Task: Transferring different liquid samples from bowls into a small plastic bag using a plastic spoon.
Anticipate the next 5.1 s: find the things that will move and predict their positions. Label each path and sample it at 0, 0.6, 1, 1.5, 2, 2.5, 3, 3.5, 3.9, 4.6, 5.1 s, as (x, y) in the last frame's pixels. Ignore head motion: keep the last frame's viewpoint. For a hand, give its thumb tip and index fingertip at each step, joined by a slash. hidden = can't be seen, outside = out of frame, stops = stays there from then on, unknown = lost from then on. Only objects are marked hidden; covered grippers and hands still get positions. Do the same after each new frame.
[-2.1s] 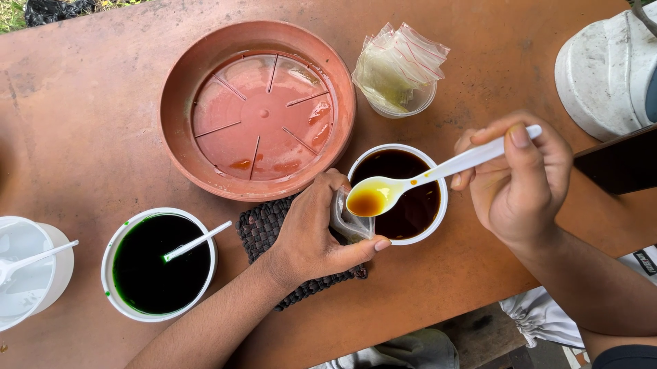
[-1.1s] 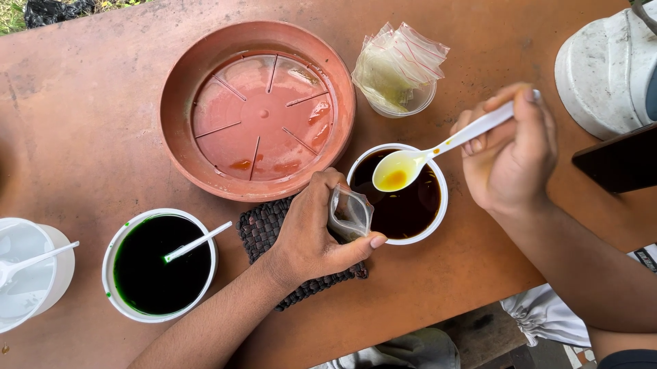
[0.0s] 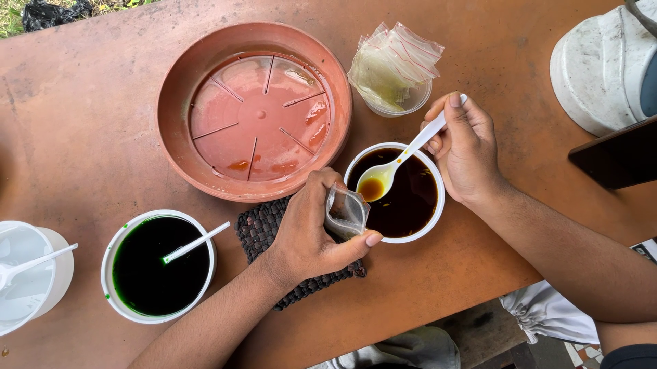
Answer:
white plastic spoon with yellow stain: (411, 149) (437, 148) (421, 163) (411, 232) (434, 136) (413, 141) (409, 145) (417, 147) (429, 151) (419, 168) (410, 205)
right hand: (452, 94)/(434, 119) (500, 87)/(479, 116) (491, 114)/(467, 134) (457, 262)/(444, 237) (507, 85)/(483, 108) (459, 91)/(440, 115) (451, 95)/(427, 117) (467, 89)/(443, 111) (493, 89)/(470, 120) (494, 117)/(468, 138) (478, 199)/(460, 186)

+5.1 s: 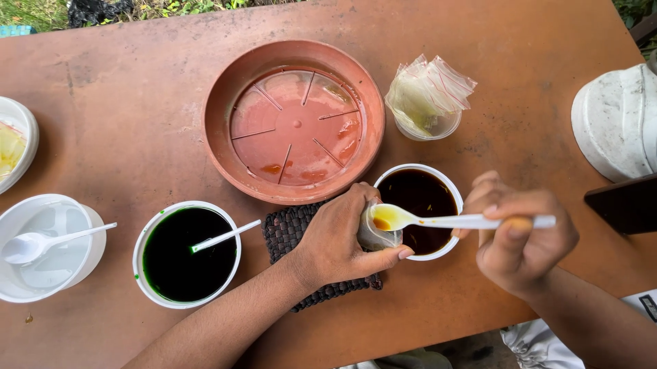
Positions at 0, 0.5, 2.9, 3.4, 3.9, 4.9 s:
white plastic spoon with yellow stain: (452, 221) (487, 169) (426, 200) (426, 200) (426, 200) (446, 195)
small clear zip bag: (379, 228) (378, 225) (364, 230) (370, 226) stops
left hand: (406, 251)/(374, 209) (403, 250)/(373, 210) (392, 252)/(360, 207) (398, 250)/(365, 205) (399, 247)/(368, 204) (399, 252)/(367, 210)
right hand: (511, 225)/(491, 211) (573, 128)/(534, 148) unknown

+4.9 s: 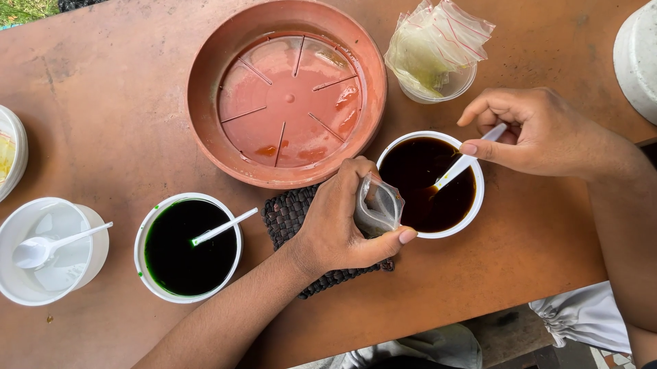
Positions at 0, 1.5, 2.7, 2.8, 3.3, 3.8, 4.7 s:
white plastic spoon with yellow stain: (462, 164) (450, 164) (485, 143) (484, 148) (471, 184) (480, 175) (453, 140)
right hand: (464, 149)/(465, 131) (474, 115)/(462, 128) (552, 88)/(534, 97) (553, 93)/(534, 102) (542, 177)/(523, 158) (570, 159)/(545, 145) (494, 78)/(476, 104)

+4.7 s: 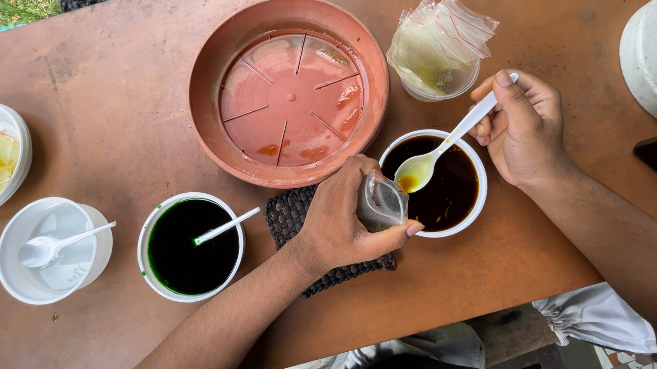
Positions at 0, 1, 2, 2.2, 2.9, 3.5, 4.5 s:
white plastic spoon with yellow stain: (454, 136) (486, 136) (452, 186) (477, 153) (456, 133) (457, 135) (481, 133)
right hand: (496, 74)/(478, 100) (560, 70)/(535, 93) (509, 183)/(474, 176) (559, 119)/(526, 111) (499, 77)/(478, 95) (497, 79)/(475, 97) (535, 73)/(513, 88)

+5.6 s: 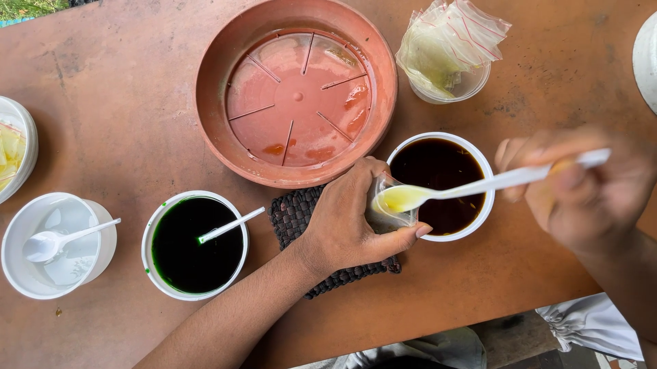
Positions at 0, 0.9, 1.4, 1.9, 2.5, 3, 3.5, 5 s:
white plastic spoon with yellow stain: (483, 186) (466, 136) (463, 154) (474, 161) (499, 152) (480, 158) (476, 189) (460, 153)
right hand: (563, 171)/(535, 163) (517, 78)/(494, 100) (500, 90)/(479, 117) (506, 90)/(486, 119) (563, 78)/(535, 105) (558, 107)/(527, 125) (540, 180)/(512, 170) (496, 81)/(475, 111)

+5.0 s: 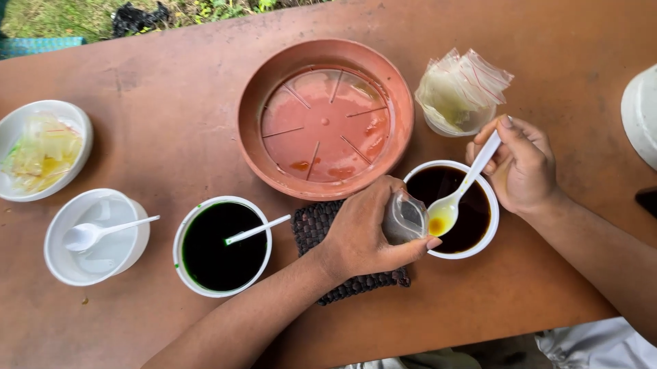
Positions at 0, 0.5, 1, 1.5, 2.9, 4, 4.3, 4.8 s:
white plastic spoon with yellow stain: (468, 179) (465, 183) (477, 181) (487, 178) (494, 165) (464, 189) (465, 215) (474, 196)
small clear zip bag: (404, 217) (403, 220) (404, 220) (405, 220) (400, 223) (382, 241) stops
left hand: (433, 241)/(401, 202) (431, 242)/(399, 201) (432, 243)/(401, 200) (432, 242)/(403, 201) (427, 242)/(395, 202) (412, 262)/(377, 219) stops
right hand: (500, 120)/(482, 145) (494, 127)/(475, 152) (510, 119)/(491, 145) (528, 114)/(505, 139) (544, 93)/(519, 121) (525, 140)/(510, 154) (519, 195)/(507, 188) (550, 165)/(527, 169)

